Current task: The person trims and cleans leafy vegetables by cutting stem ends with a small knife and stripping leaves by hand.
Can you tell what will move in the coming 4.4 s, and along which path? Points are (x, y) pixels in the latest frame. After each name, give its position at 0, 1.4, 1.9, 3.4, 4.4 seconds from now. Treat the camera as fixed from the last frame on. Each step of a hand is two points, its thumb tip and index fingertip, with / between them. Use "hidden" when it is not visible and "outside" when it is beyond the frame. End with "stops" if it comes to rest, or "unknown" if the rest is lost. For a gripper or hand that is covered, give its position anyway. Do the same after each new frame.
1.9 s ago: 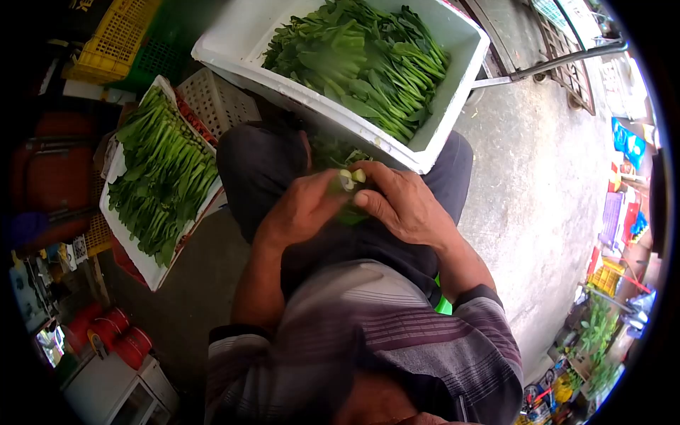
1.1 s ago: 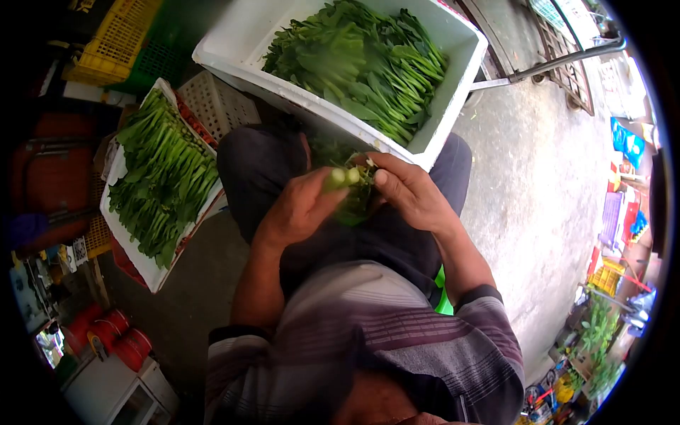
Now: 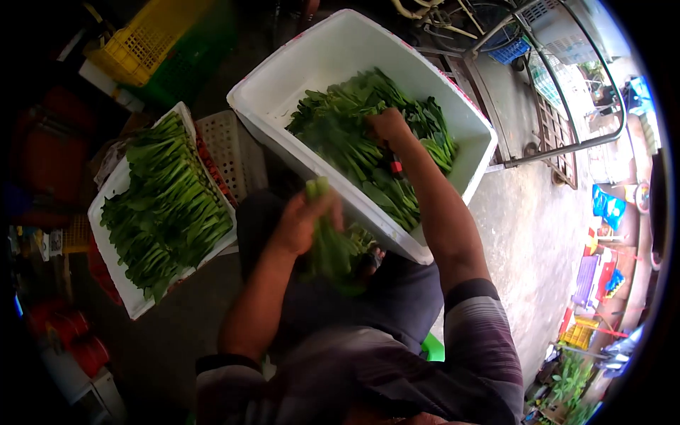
small knife with red and black handle: (394, 161) (455, 296) (395, 236) (384, 279) (380, 282)
bunch of leafy green stalks: (327, 225) (320, 213) (348, 248) (354, 275) (360, 284)
left hand: (326, 196)/(334, 195) (314, 164)/(314, 149) (364, 206)/(358, 196) (363, 269)/(365, 256) (370, 279)/(364, 268)
right hand: (367, 118)/(373, 127) (437, 318)/(435, 310) (382, 238)/(386, 228) (393, 292)/(389, 261) (390, 292)/(382, 264)

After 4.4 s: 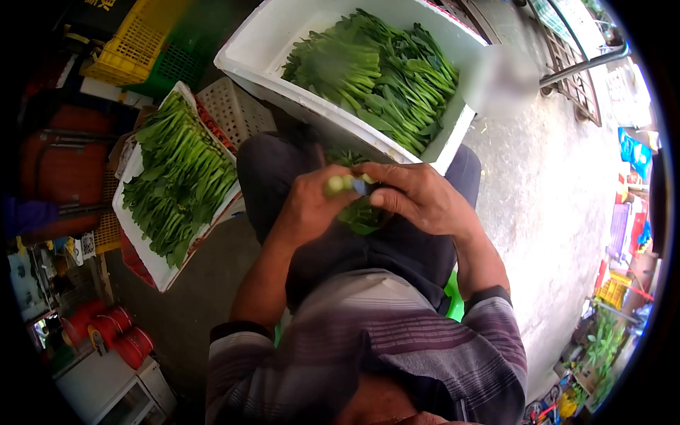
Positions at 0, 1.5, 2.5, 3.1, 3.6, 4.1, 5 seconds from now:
small knife with red and black handle: (364, 188) (381, 65) (409, 111) (386, 145) (360, 162) (396, 165) (423, 187)
bunch of leafy green stalks: (348, 198) (319, 161) (347, 161) (327, 169) (328, 174) (325, 184) (310, 188)
left hand: (358, 190)/(351, 181) (324, 129)/(333, 131) (365, 142)/(369, 133) (320, 129)/(325, 121) (331, 130)/(326, 123) (340, 161)/(338, 159) (325, 182)/(320, 170)
right hand: (375, 198)/(365, 169) (377, 68)/(383, 72) (385, 126)/(383, 115) (366, 152)/(364, 149) (349, 170)/(359, 164) (381, 180)/(381, 177) (411, 194)/(417, 182)

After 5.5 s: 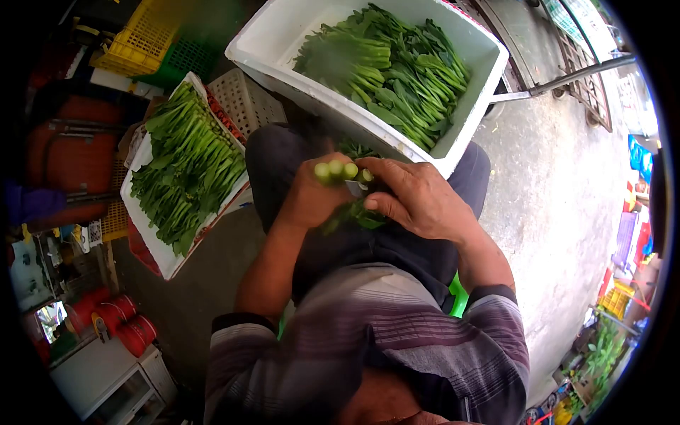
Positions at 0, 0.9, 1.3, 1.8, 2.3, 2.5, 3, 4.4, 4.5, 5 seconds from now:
small knife with red and black handle: (360, 190) (361, 193) (361, 195) (361, 193) (361, 194) (360, 194) (364, 192) (376, 187) (379, 187) (405, 186)
right hand: (370, 202)/(364, 164) (371, 206)/(362, 163) (371, 208)/(363, 165) (372, 209)/(363, 167) (372, 209)/(362, 167) (372, 209)/(362, 168) (378, 208)/(365, 170) (382, 196)/(368, 169) (385, 194)/(370, 169) (403, 194)/(395, 170)

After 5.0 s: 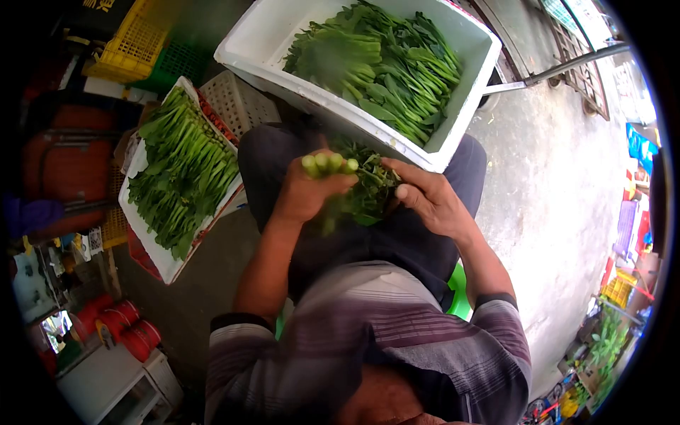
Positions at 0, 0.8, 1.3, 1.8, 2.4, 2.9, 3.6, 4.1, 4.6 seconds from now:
small knife with red and black handle: (397, 183) (386, 161) (382, 154) (392, 110) (402, 61) (416, 133) (400, 210) (362, 213) (353, 220)
bunch of leafy green stalks: (334, 182) (353, 181) (342, 175) (322, 169) (305, 154) (352, 158) (147, 197) (115, 181) (142, 176)
left hand: (351, 178)/(344, 169) (376, 189)/(378, 165) (362, 170)/(367, 160) (337, 153)/(333, 148) (322, 147)/(325, 138) (365, 158)/(358, 144) (150, 190)/(144, 185) (128, 158)/(118, 155) (157, 155)/(146, 147)
right hand: (396, 191)/(387, 166) (368, 172)/(372, 165) (367, 162)/(364, 148) (361, 81)/(370, 80) (384, 70)/(385, 68) (390, 145)/(386, 131) (374, 161)/(368, 170) (324, 174)/(334, 184) (319, 181)/(336, 191)

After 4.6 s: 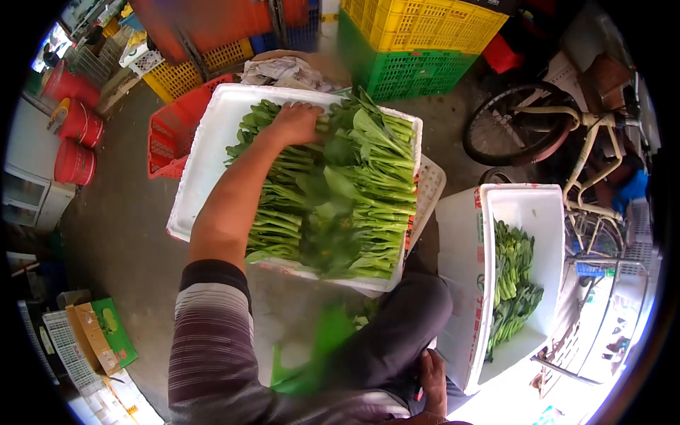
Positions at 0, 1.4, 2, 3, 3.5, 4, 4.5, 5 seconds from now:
small knife with red and black handle: (420, 391) hidden hidden (485, 380) (466, 387) (509, 364) stops
small bunch of leafy green stalks: hidden (511, 285) (526, 286) (467, 381) (451, 384) (477, 351) (468, 341) (473, 358)
left hand: (323, 137)/(320, 108) (516, 291)/(516, 285) (528, 289)/(532, 281) (468, 376)/(478, 364) (455, 386)/(456, 380) (488, 343)/(494, 336) (480, 333)/(480, 335) (479, 360)/(478, 359)
right hand: (425, 352)/(418, 359) (416, 365)/(411, 354) (419, 359)/(413, 345) (479, 379)/(480, 370) (461, 389)/(463, 386) (503, 365)/(502, 359) (489, 306)/(489, 306) (514, 350)/(511, 341)

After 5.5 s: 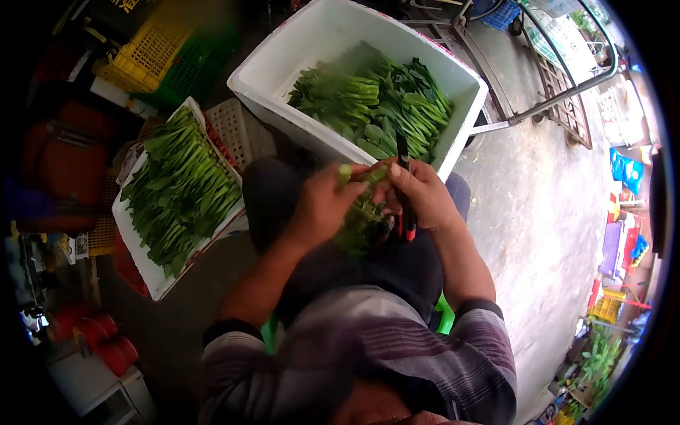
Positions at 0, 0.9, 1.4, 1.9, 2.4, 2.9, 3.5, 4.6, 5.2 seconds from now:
small knife with red and black handle: (406, 186) (359, 192) (360, 229) (361, 214) (358, 218) (359, 219) (357, 219) (375, 211) (360, 232)
small bunch of leafy green stalks: (351, 193) (331, 221) (323, 215) (345, 216) (347, 219) (348, 219) (348, 220) (343, 220) (350, 241)
left hand: (361, 188)/(361, 168) (336, 188)/(338, 192) (323, 186)/(326, 188) (351, 217)/(353, 209) (355, 220)/(354, 212) (350, 222)/(351, 212) (351, 223)/(351, 214) (350, 222)/(349, 215) (342, 238)/(357, 235)
right hand: (386, 170)/(373, 171) (361, 202)/(365, 197) (354, 241)/(350, 232) (370, 225)/(365, 196) (367, 229)/(363, 204) (367, 230)/(364, 206) (365, 230)/(364, 205) (376, 213)/(366, 197) (362, 242)/(351, 216)

